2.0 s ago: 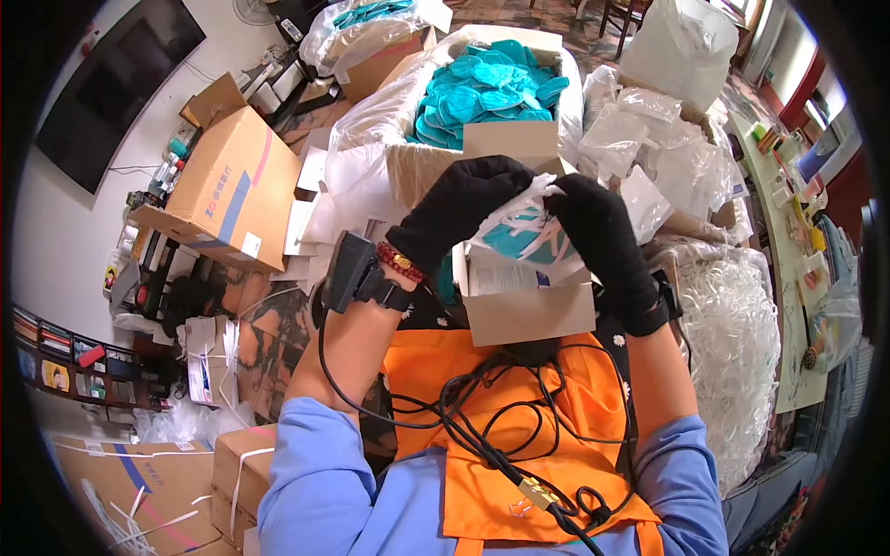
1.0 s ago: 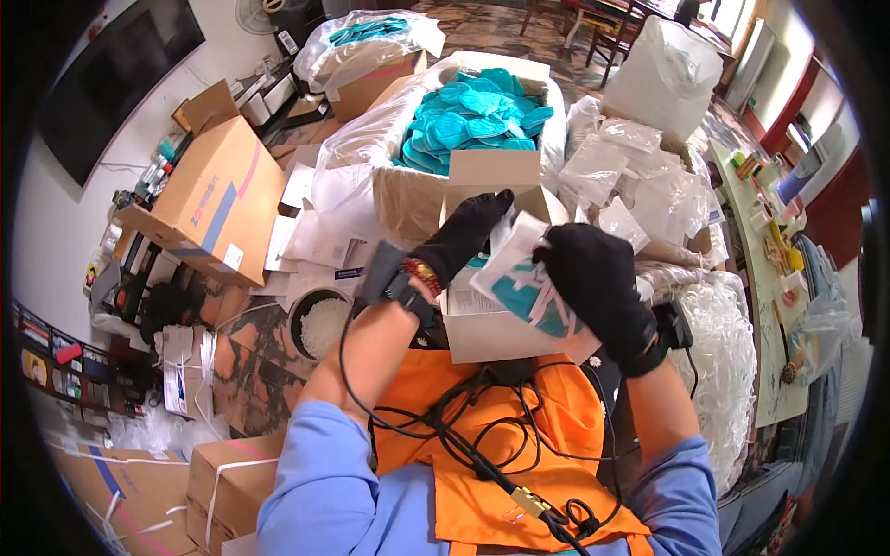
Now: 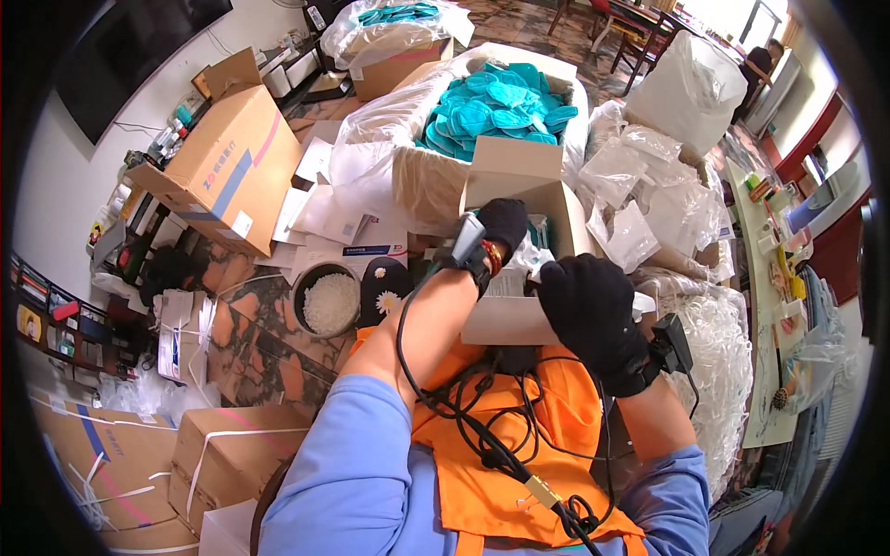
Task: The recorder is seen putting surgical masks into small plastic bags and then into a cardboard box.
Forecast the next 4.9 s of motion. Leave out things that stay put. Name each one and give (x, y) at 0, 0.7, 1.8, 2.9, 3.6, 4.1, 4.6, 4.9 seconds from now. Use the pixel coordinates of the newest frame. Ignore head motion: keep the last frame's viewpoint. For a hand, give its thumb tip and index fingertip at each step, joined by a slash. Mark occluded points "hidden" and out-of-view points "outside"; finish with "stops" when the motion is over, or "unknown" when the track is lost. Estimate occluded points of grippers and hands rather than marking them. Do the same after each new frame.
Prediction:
bunch of plastic mask bags: (530, 265) (559, 231) (541, 236) (574, 236) (572, 247) (716, 183) (674, 185) (674, 185)
left hand: (519, 214)/(513, 213) (533, 236)/(532, 214) (499, 221)/(500, 191) (531, 229)/(539, 204) (522, 233)/(527, 222) (501, 244)/(488, 221) (503, 257)/(494, 232) (501, 254)/(495, 238)
right hand: (548, 285)/(555, 281) (608, 222)/(646, 168) (618, 236)/(613, 234) (647, 251)/(645, 249) (634, 256)/(635, 251) (712, 239)/(729, 224) (604, 242)/(642, 209) (652, 221)/(657, 219)

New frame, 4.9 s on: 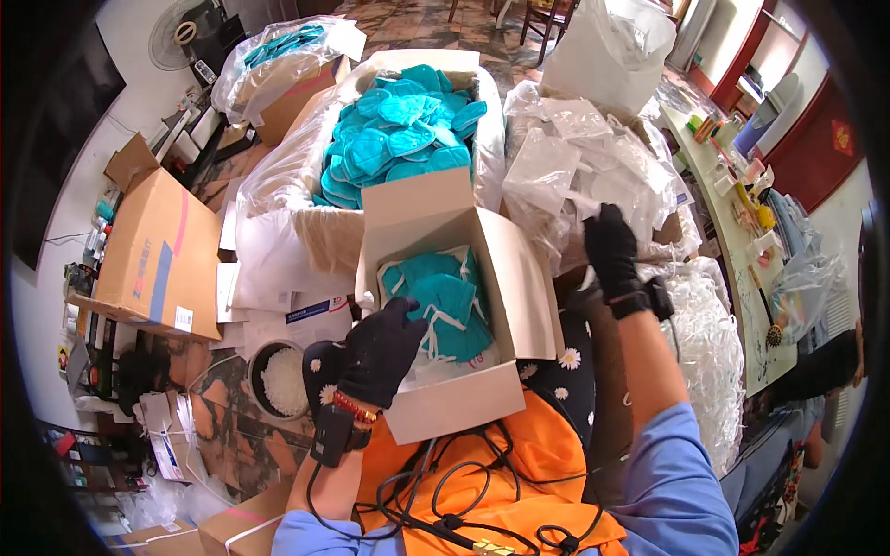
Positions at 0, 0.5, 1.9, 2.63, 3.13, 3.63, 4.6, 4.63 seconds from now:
bunch of plastic mask bags: (615, 167) (615, 167) (596, 170) (584, 167) hidden hidden hidden hidden
single teal mask in plastic bag: hidden hidden (608, 148) (616, 147) (578, 78) (531, 172) (437, 301) (437, 301)
left hand: (424, 323)/(413, 305) (426, 329)/(419, 323) (443, 366)/(439, 356) (437, 366)/(438, 357) (487, 264)/(473, 228) (492, 256)/(505, 248) (394, 294)/(392, 270) (393, 300)/(393, 275)
right hand: (595, 218)/(601, 213) (569, 137)/(577, 97) (560, 179)/(570, 176) (626, 151)/(627, 151) (613, 120)/(612, 100) (571, 225)/(576, 192) (488, 376)/(478, 322) (470, 408)/(458, 345)

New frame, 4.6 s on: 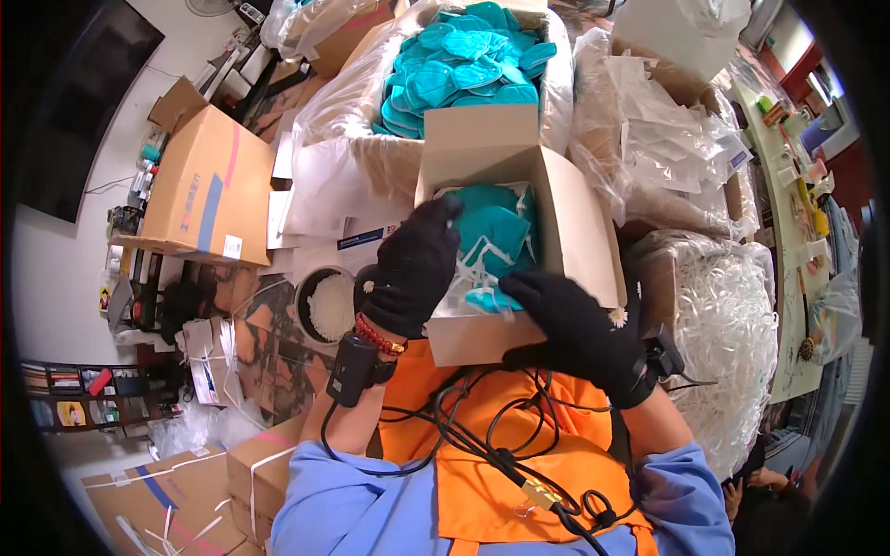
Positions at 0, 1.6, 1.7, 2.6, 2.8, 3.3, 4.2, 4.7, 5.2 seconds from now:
bunch of plastic mask bags: (492, 299) (498, 281) (497, 280) (479, 281) (480, 291) (475, 296) (467, 292) (475, 280) (479, 293)
left hand: (451, 232)/(453, 207) (466, 282)/(469, 253) (465, 280)/(468, 250) (467, 268)/(461, 260) (485, 269)/(477, 261) (474, 235)/(474, 230) (449, 264)/(441, 254) (443, 267)/(438, 248) (482, 253)/(477, 255)
right hand: (514, 351)/(512, 285) (528, 302)/(532, 278) (525, 292)/(528, 264) (496, 267)/(497, 257) (487, 280)/(489, 273) (484, 311)/(488, 306) (488, 311)/(471, 300) (500, 264)/(504, 259) (484, 277)/(481, 264)

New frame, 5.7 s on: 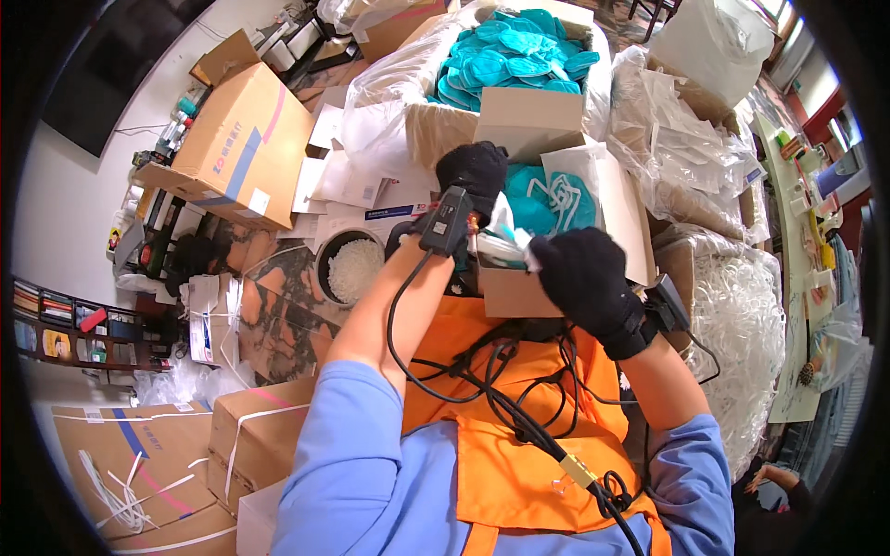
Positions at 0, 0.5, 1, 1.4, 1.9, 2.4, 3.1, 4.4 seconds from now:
single teal mask in plastic bag: (569, 192) (562, 192) (599, 177) stops
bunch of plastic mask bags: (503, 239) (526, 256) (510, 249) (526, 237) (533, 241) (540, 219) (543, 230) (553, 222)
left hand: (504, 161)/(493, 159) (492, 234)/(497, 227) (480, 234)/(480, 224) (523, 208)/(513, 201) (547, 194)/(537, 195) (535, 171)/(533, 163) (549, 201)/(542, 195) (565, 161)/(567, 158)
right hand: (546, 251)/(545, 242) (557, 174)/(544, 143) (522, 250)/(524, 237) (545, 225)/(545, 216) (550, 219)/(552, 218) (566, 210)/(571, 207) (559, 213)/(564, 206) (588, 214)/(601, 211)

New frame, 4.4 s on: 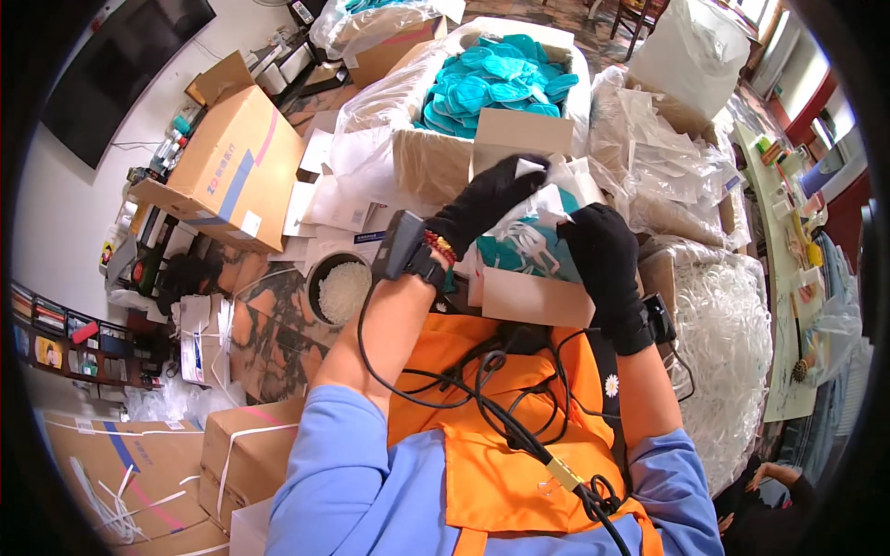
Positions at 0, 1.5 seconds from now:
bunch of plastic mask bags: (528, 239) (548, 233)
left hand: (538, 180)/(540, 177) (523, 232)/(526, 206)
right hand: (562, 229)/(574, 226) (589, 206)/(611, 170)

